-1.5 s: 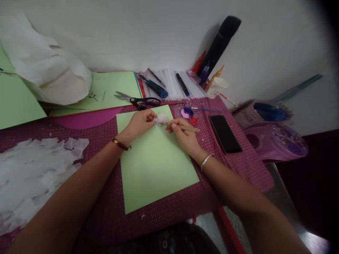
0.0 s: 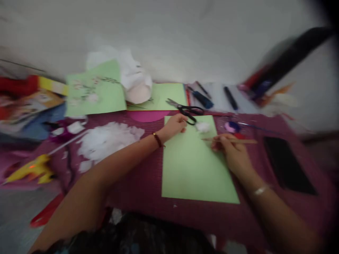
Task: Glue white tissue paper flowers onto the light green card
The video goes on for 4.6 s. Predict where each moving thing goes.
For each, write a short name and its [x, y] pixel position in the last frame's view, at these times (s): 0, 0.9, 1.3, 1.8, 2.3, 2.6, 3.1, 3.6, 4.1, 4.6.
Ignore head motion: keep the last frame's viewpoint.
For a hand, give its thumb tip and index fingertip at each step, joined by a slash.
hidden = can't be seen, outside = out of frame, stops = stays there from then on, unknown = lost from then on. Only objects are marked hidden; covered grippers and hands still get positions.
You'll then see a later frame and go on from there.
thin wooden stick: [230, 140] [225, 142] [231, 137] [224, 131] [232, 135] [223, 136] [207, 141] [228, 138] [230, 140] [227, 136]
small white tissue square: hidden [127, 120] [186, 127] [190, 122] [199, 128] [201, 128] [201, 128] hidden hidden hidden
small white tissue square: hidden hidden hidden hidden hidden hidden hidden hidden [137, 130] [192, 126]
left hand: [183, 125]/[186, 124] [125, 119]/[121, 121] [187, 129]/[182, 127] [190, 123]/[189, 123] [195, 130]/[196, 128] [196, 130]/[197, 128] [196, 125]/[194, 126] [129, 115]/[126, 117] [133, 130]/[129, 130] [193, 128]/[189, 126]
right hand: [216, 136]/[212, 140] [212, 137]/[209, 141] [220, 131]/[216, 136] [214, 127]/[211, 129] [221, 129]/[217, 132] [213, 132]/[209, 136] [204, 144]/[199, 145] [219, 133]/[214, 138] [217, 134]/[213, 139] [215, 131]/[212, 136]

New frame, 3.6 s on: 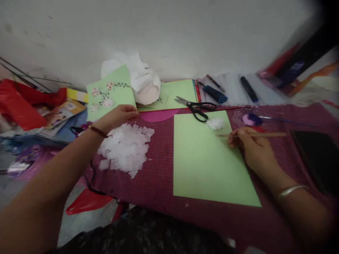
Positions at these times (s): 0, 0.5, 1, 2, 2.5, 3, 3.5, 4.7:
thin wooden stick: [251, 135] [254, 137] [250, 132] [239, 133] [224, 140] [248, 137] [252, 136] [249, 127]
small white tissue square: hidden [151, 129] [206, 123] [216, 124] [216, 125] hidden hidden hidden
small white tissue square: hidden hidden hidden hidden hidden [136, 128] [139, 122] [210, 124]
left hand: [142, 115]/[140, 118] [147, 130]/[143, 130] [208, 125]/[203, 123] [210, 125]/[210, 126] [189, 111]/[187, 114] [136, 126]/[137, 126] [139, 122]/[135, 123] [210, 123]/[209, 124]
right hand: [239, 129]/[234, 135] [236, 131]/[232, 136] [234, 127]/[231, 132] [229, 130]/[224, 133] [221, 141]/[213, 138] [234, 131]/[231, 136] [237, 131]/[235, 136] [236, 122]/[234, 128]

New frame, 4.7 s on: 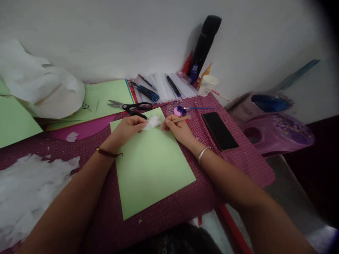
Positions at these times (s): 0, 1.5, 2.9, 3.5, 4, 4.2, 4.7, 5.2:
thin wooden stick: [174, 121] [168, 131] [180, 123] [170, 128] [182, 122] [180, 123] [173, 125] [172, 126]
small white tissue square: [148, 126] [150, 122] [154, 122] hidden hidden hidden hidden hidden
left hand: [147, 125]/[147, 125] [146, 119]/[147, 122] [149, 121]/[148, 123] [152, 133]/[155, 130] [149, 133]/[154, 127] [148, 131]/[154, 126] [147, 123]/[149, 121] [147, 123]/[149, 123]
right hand: [165, 119]/[166, 124] [164, 129]/[161, 132] [172, 119]/[171, 124] [164, 127]/[160, 130] [174, 119]/[171, 123] [172, 119]/[170, 125] [166, 123]/[164, 127] [165, 125]/[163, 130]

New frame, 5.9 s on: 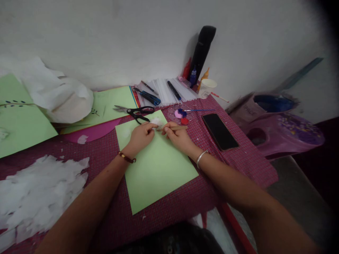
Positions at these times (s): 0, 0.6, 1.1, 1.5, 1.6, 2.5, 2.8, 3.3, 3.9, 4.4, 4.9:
thin wooden stick: [172, 128] [175, 127] [173, 127] [175, 128] [175, 127] [174, 127] [174, 127] [174, 125] [174, 125] [174, 129] [170, 135]
small white tissue square: [82, 140] [82, 140] [82, 140] [82, 140] [82, 140] [88, 139] [89, 138] [127, 136] [156, 128] stops
left hand: [151, 131]/[157, 127] [150, 127]/[150, 129] [102, 113]/[102, 114] [80, 141]/[77, 141] [85, 141]/[80, 140] [85, 136]/[85, 136] [92, 139]/[86, 143] [130, 140]/[133, 128] [153, 131]/[155, 131] [153, 128]/[152, 126] [149, 121]/[149, 125]

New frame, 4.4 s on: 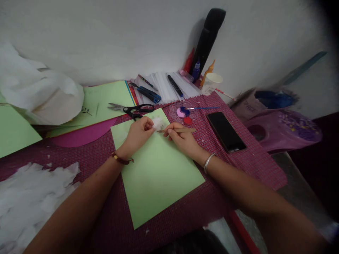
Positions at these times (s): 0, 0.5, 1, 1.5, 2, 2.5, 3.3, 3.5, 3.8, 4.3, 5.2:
thin wooden stick: [177, 131] [173, 137] [174, 135] [179, 133] [173, 131] [180, 129] [171, 139] [169, 141] [166, 141] [170, 144] [171, 124]
small white tissue square: [120, 137] [120, 137] [120, 137] [123, 137] [148, 127] [156, 128] [154, 129] hidden hidden hidden hidden
left hand: [154, 129]/[152, 126] [148, 121]/[149, 126] [108, 109]/[109, 113] [124, 137]/[118, 141] [147, 128]/[144, 128] [153, 131]/[156, 128] [143, 123]/[142, 121] [144, 124]/[143, 122] [148, 128]/[148, 127] [149, 131]/[151, 131] [141, 123]/[143, 123]
right hand: [168, 130]/[166, 135] [167, 135]/[161, 137] [168, 135]/[163, 136] [170, 133]/[166, 138] [167, 131]/[162, 132] [172, 128]/[167, 129] [166, 137]/[161, 140] [165, 138]/[159, 141] [162, 143]/[158, 143] [166, 145]/[161, 146] [168, 125]/[160, 121]

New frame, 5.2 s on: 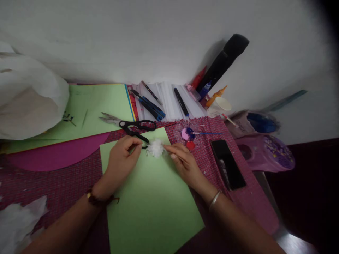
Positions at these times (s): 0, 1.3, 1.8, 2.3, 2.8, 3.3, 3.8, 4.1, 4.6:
thin wooden stick: [175, 155] [187, 162] [180, 159] [184, 153] [175, 155] [197, 181] [182, 169] [189, 170] [195, 166]
black-handled scissors: [127, 126] [117, 126] [116, 126] [117, 130] stops
light green card: [148, 192] [148, 192] [148, 192] [148, 192] [147, 188] [142, 212] [135, 220] stops
left hand: [139, 145]/[142, 146] [137, 146]/[141, 141] [136, 144]/[140, 140] [125, 179]/[129, 167] [124, 206]/[127, 201] [116, 234]/[112, 239] [151, 252]/[160, 229] [150, 253]/[161, 234] unknown
right hand: [172, 155]/[163, 148] [180, 156]/[173, 154] [175, 157]/[172, 162] [176, 152]/[173, 158] [170, 151]/[168, 157] [182, 178]/[178, 185] [168, 169]/[166, 176] [176, 167]/[172, 176] [185, 164]/[182, 173]

